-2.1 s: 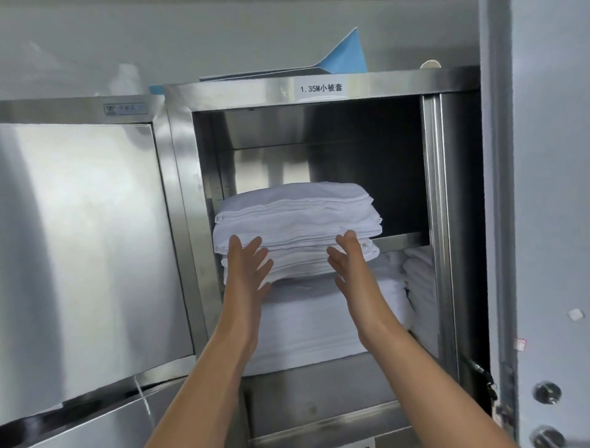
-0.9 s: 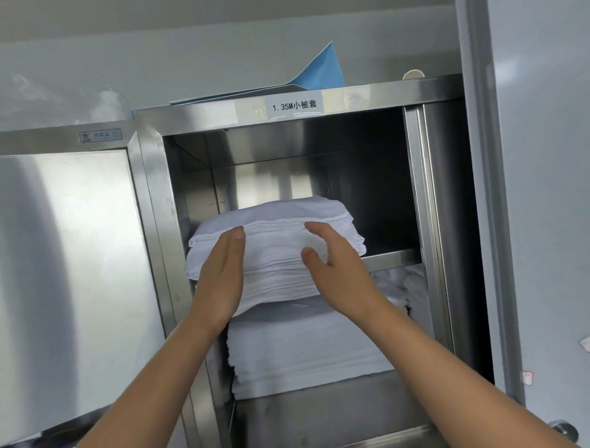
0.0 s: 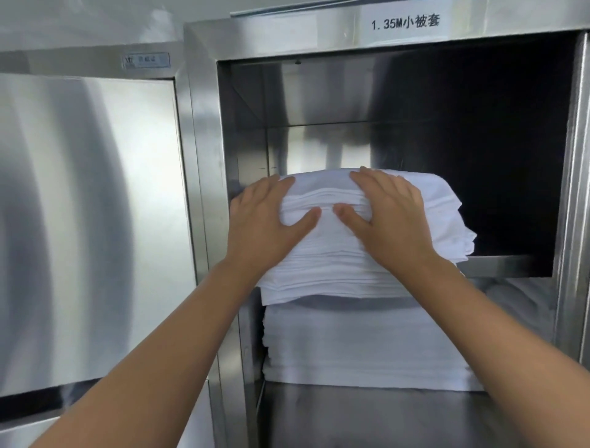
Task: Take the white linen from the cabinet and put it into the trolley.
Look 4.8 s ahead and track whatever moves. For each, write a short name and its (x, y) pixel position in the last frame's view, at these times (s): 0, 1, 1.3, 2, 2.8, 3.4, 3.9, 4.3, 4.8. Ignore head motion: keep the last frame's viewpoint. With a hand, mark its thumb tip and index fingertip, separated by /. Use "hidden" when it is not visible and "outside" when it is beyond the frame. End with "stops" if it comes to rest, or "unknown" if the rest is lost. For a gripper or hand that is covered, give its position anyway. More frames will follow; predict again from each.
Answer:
folded white linen: (327, 188) (373, 186) (371, 187) (376, 184) (401, 177) (443, 177) (407, 209) (364, 231) (373, 230)
left hand: (314, 208)/(292, 177) (296, 210)/(257, 167) (297, 211)/(251, 164) (293, 212)/(241, 161) (300, 220)/(251, 174) (301, 217)/(277, 188) (285, 210)/(281, 200) (244, 169)/(257, 193) (285, 161)/(266, 170)
right hand: (339, 201)/(354, 172) (295, 186)/(286, 175) (291, 181)/(285, 182) (292, 177)/(283, 172) (324, 202)/(312, 188) (347, 234)/(326, 205) (293, 345)/(308, 229) (382, 184)/(389, 167) (440, 169)/(466, 180)

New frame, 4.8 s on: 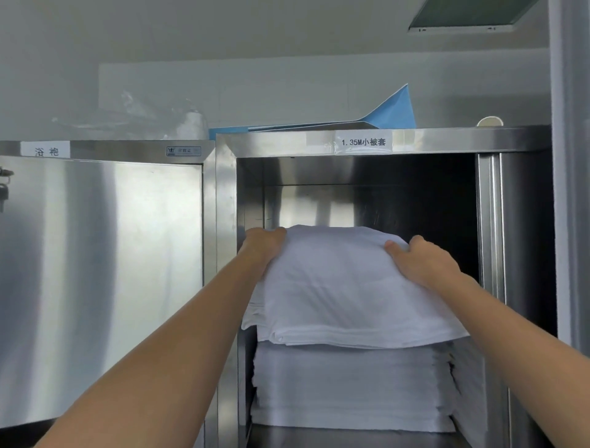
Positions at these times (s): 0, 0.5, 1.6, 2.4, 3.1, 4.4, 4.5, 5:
folded white linen: (343, 282) (337, 287) (341, 320) (347, 356) (368, 420) hidden hidden hidden
left hand: (280, 228)/(265, 232) (279, 230)/(281, 242) (272, 236)/(264, 250) (266, 266)/(262, 292) (218, 300)/(201, 361) unknown
right hand: (389, 238)/(411, 245) (370, 227)/(388, 243) (391, 246)/(409, 267) (408, 279)/(424, 312) (468, 311)/(473, 341) (258, 374)/outside (171, 379)/outside unknown

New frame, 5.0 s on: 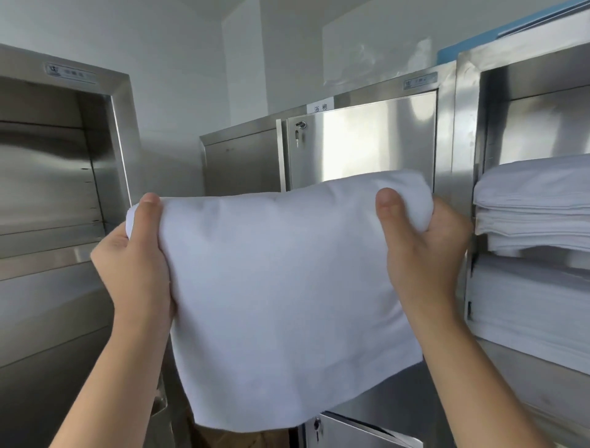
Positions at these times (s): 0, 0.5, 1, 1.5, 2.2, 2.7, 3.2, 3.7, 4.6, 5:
folded white linen: (286, 296) (265, 311) (231, 362) outside hidden hidden hidden hidden hidden hidden
left hand: (158, 197)/(155, 253) (102, 222)/(66, 295) outside unknown
right hand: (386, 190)/(416, 236) (348, 203)/(372, 242) (309, 221)/(341, 263) (94, 256)/(158, 307) unknown

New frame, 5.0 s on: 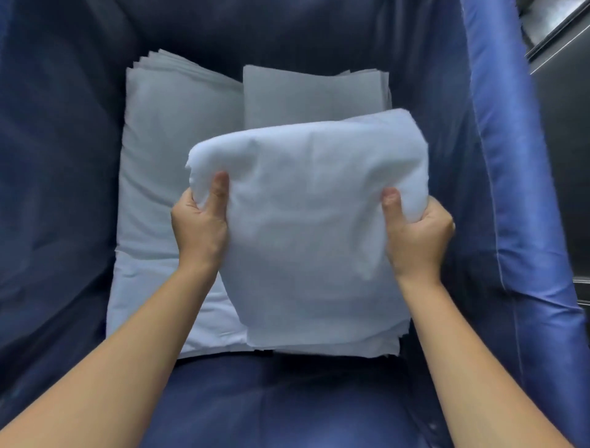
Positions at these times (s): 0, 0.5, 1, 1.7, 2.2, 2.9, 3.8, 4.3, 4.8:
folded white linen: (312, 231) (293, 227) (293, 222) (293, 225) (299, 236) (301, 219) (305, 156) (308, 129) (310, 151)
left hand: (221, 169)/(219, 203) (219, 175)/(223, 184) (217, 179)/(222, 184) (215, 177)/(221, 186) (182, 164)/(217, 187) (243, 173)/(227, 175) (245, 94)/(245, 99) (239, 60)/(238, 66) (258, 104)/(252, 114)
right hand: (391, 185)/(393, 201) (344, 180)/(350, 191) (338, 180)/(347, 186) (341, 178)/(345, 188) (340, 136)/(357, 155) (329, 113)/(355, 132) (356, 96)/(355, 104) (359, 62)/(362, 77) (349, 108)/(359, 120)

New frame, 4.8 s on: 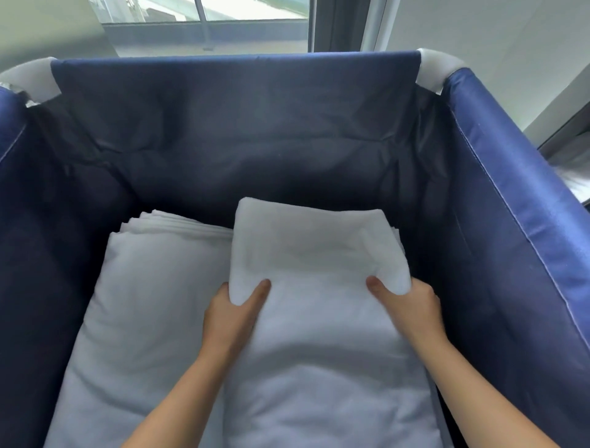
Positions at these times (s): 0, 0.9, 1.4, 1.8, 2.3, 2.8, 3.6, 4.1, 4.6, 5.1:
folded white linen: (323, 323) outside outside outside outside stops
left hand: (261, 279)/(252, 285) (260, 374)/(246, 388) outside outside/(232, 442) (308, 415)/(289, 363) (280, 365)/(273, 344) unknown
right hand: (368, 278)/(380, 288) (389, 374)/(405, 378) outside outside/(435, 405) (344, 413)/(368, 352) (349, 394)/(364, 335) unknown

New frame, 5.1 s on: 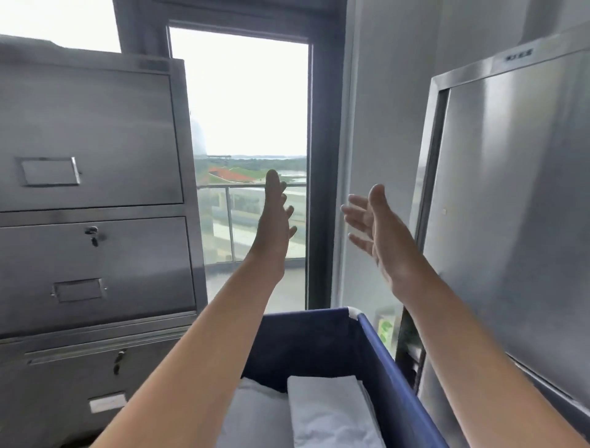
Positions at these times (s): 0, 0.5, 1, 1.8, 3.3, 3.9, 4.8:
left hand: (271, 174)/(285, 177) (534, 163)/(529, 172) outside unknown
right hand: (375, 186)/(346, 193) outside unknown

